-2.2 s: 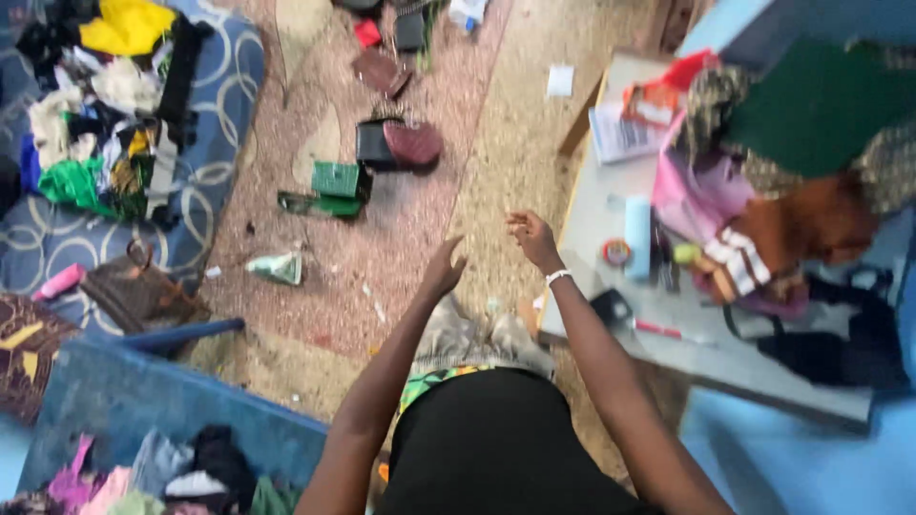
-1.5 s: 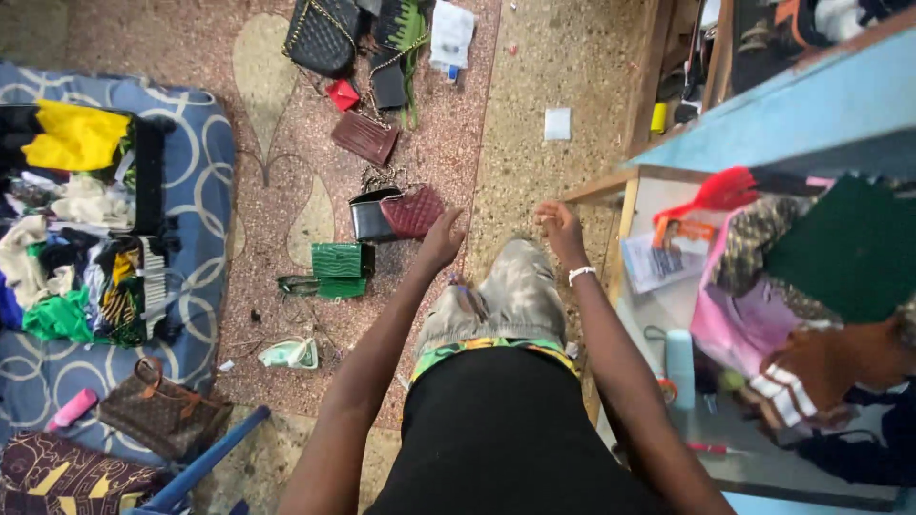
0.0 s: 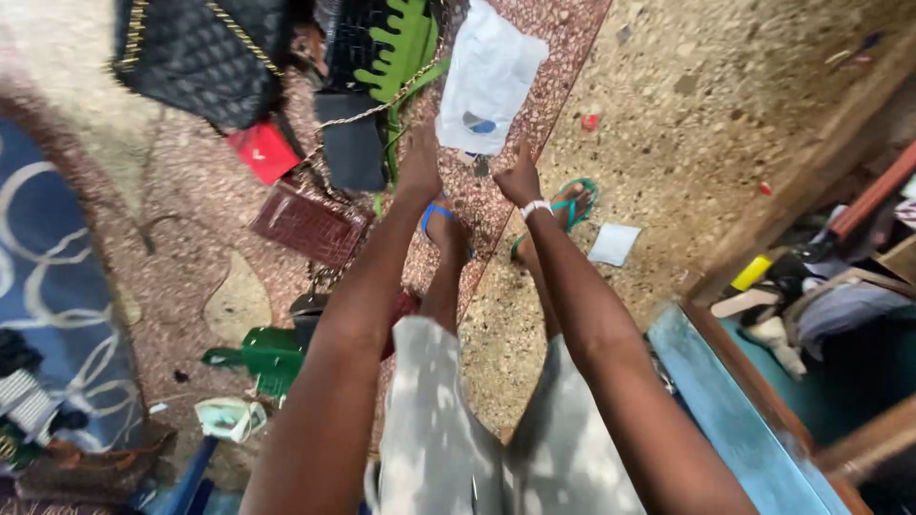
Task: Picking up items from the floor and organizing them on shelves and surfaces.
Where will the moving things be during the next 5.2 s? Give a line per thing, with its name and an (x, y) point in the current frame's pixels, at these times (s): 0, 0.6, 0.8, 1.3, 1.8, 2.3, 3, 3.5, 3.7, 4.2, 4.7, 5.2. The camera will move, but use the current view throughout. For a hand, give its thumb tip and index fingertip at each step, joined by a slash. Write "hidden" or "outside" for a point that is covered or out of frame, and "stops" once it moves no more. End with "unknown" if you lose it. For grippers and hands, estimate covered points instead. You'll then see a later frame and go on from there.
white plastic bag: (487, 80) (499, 137) (515, 175) (599, 223) (592, 457) outside outside outside outside outside outside outside
left hand: (429, 171)/(427, 116) (454, 150)/(443, 96) (457, 170)/(468, 143) (551, 399)/(547, 329) unknown
right hand: (498, 172)/(525, 133) (532, 149)/(556, 114) (568, 159)/(570, 134) (731, 275)/(669, 237) unknown

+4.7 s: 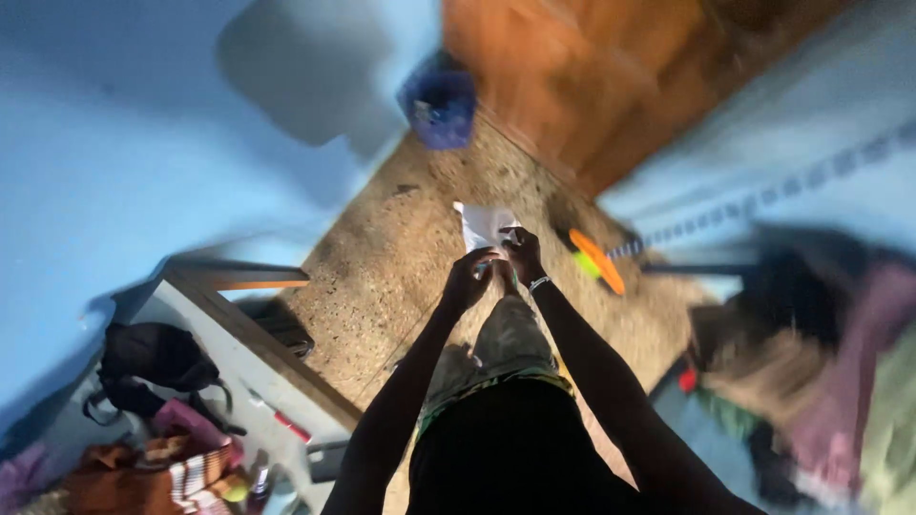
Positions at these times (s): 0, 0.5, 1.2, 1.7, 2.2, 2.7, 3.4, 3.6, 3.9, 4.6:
white plastic bag: (487, 227) (451, 109) (436, 94) (436, 94) (436, 94) hidden hidden hidden hidden hidden
left hand: (491, 267)/(496, 254) (427, 108)/(405, 83) (423, 130)/(400, 109) (397, 268)/(369, 271) (422, 494)/(400, 509) outside outside outside outside outside
right hand: (501, 240)/(498, 228) (458, 77)/(463, 69) (436, 96)/(434, 100) (383, 237)/(381, 240) (378, 441)/(372, 442) outside outside outside outside outside

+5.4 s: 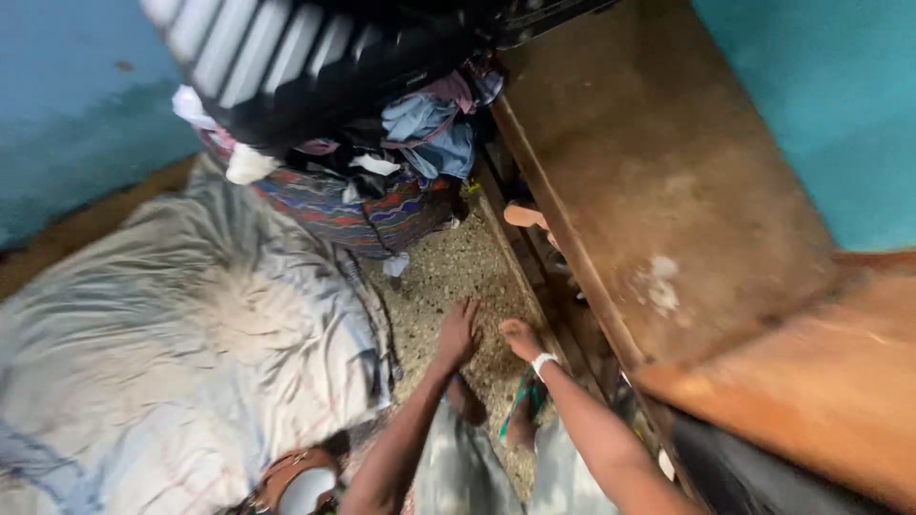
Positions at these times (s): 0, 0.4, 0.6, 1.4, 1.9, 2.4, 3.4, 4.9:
purple and yellow snack wrapper: (469, 187) (469, 187) (470, 209) (472, 334) outside outside outside outside
left hand: (479, 329)/(476, 296) (470, 256)/(471, 231) (467, 244)/(468, 221) (465, 338)/(448, 329) outside outside outside outside
right hand: (502, 325)/(499, 320) (489, 206)/(490, 192) (479, 200)/(477, 188) (484, 337)/(476, 325) outside outside outside outside

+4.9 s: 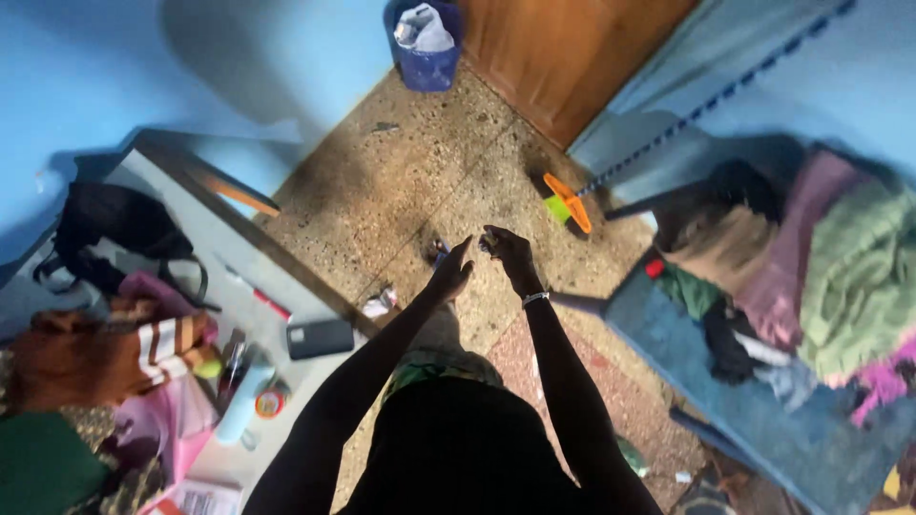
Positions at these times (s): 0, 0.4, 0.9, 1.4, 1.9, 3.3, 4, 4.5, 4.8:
purple and yellow snack wrapper: (487, 245) (486, 126) (474, 38) (460, 22) hidden hidden hidden hidden hidden
left hand: (474, 263)/(470, 234) (451, 134)/(442, 104) (453, 58)/(439, 39) (459, 17)/(441, 4) (390, 79)/(358, 73) outside outside outside outside
right hand: (496, 238)/(488, 226) (492, 125)/(496, 125) (476, 28)/(479, 29) (482, 37)/(481, 38) (393, 79)/(375, 75) outside outside outside outside

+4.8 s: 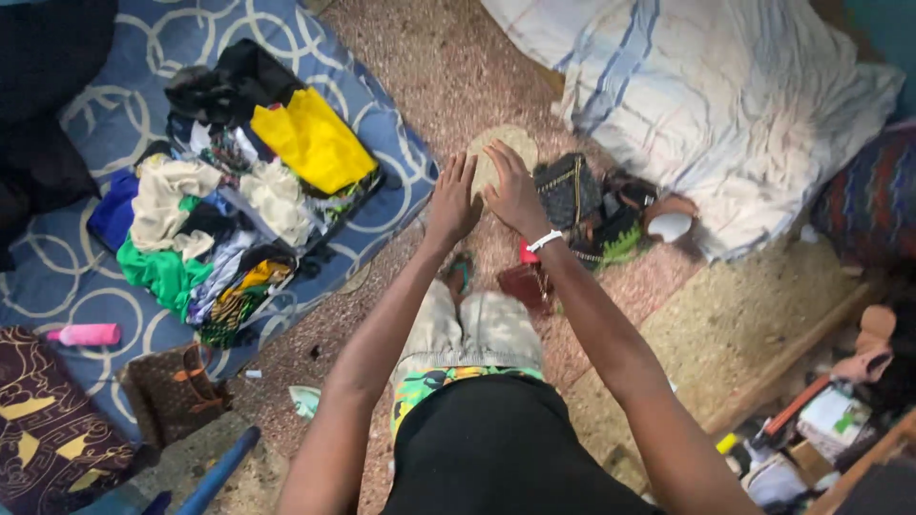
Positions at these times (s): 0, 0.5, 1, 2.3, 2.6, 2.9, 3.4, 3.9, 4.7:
left hand: (479, 196)/(471, 154) (461, 37)/outside outside outside outside outside outside outside outside
right hand: (487, 185)/(486, 145) outside outside outside outside outside outside outside outside

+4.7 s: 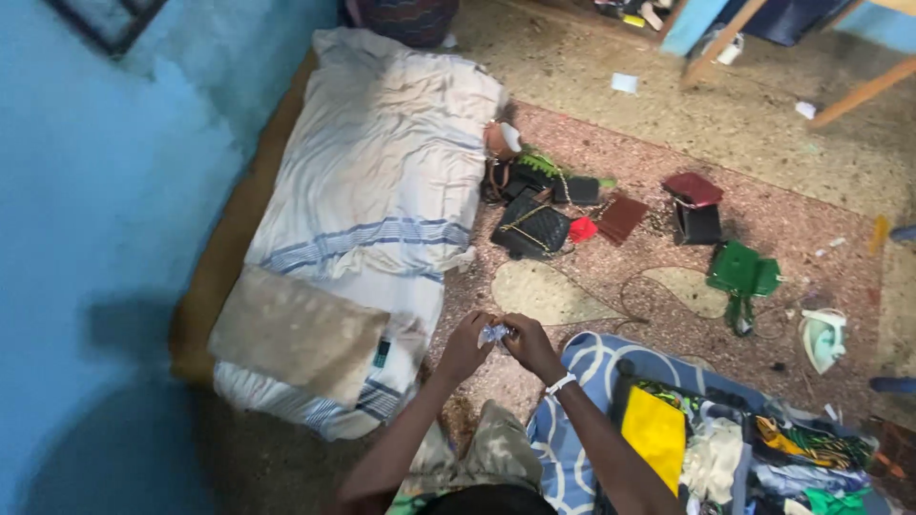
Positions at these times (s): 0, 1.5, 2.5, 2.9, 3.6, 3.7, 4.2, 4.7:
crumpled clear plastic sachet: (495, 333) (796, 214) outside outside outside outside outside outside
left hand: (493, 344)/(493, 319) (810, 198)/(819, 194) outside outside outside outside outside outside
right hand: (503, 337)/(496, 320) (834, 203)/(838, 199) outside outside outside outside outside outside

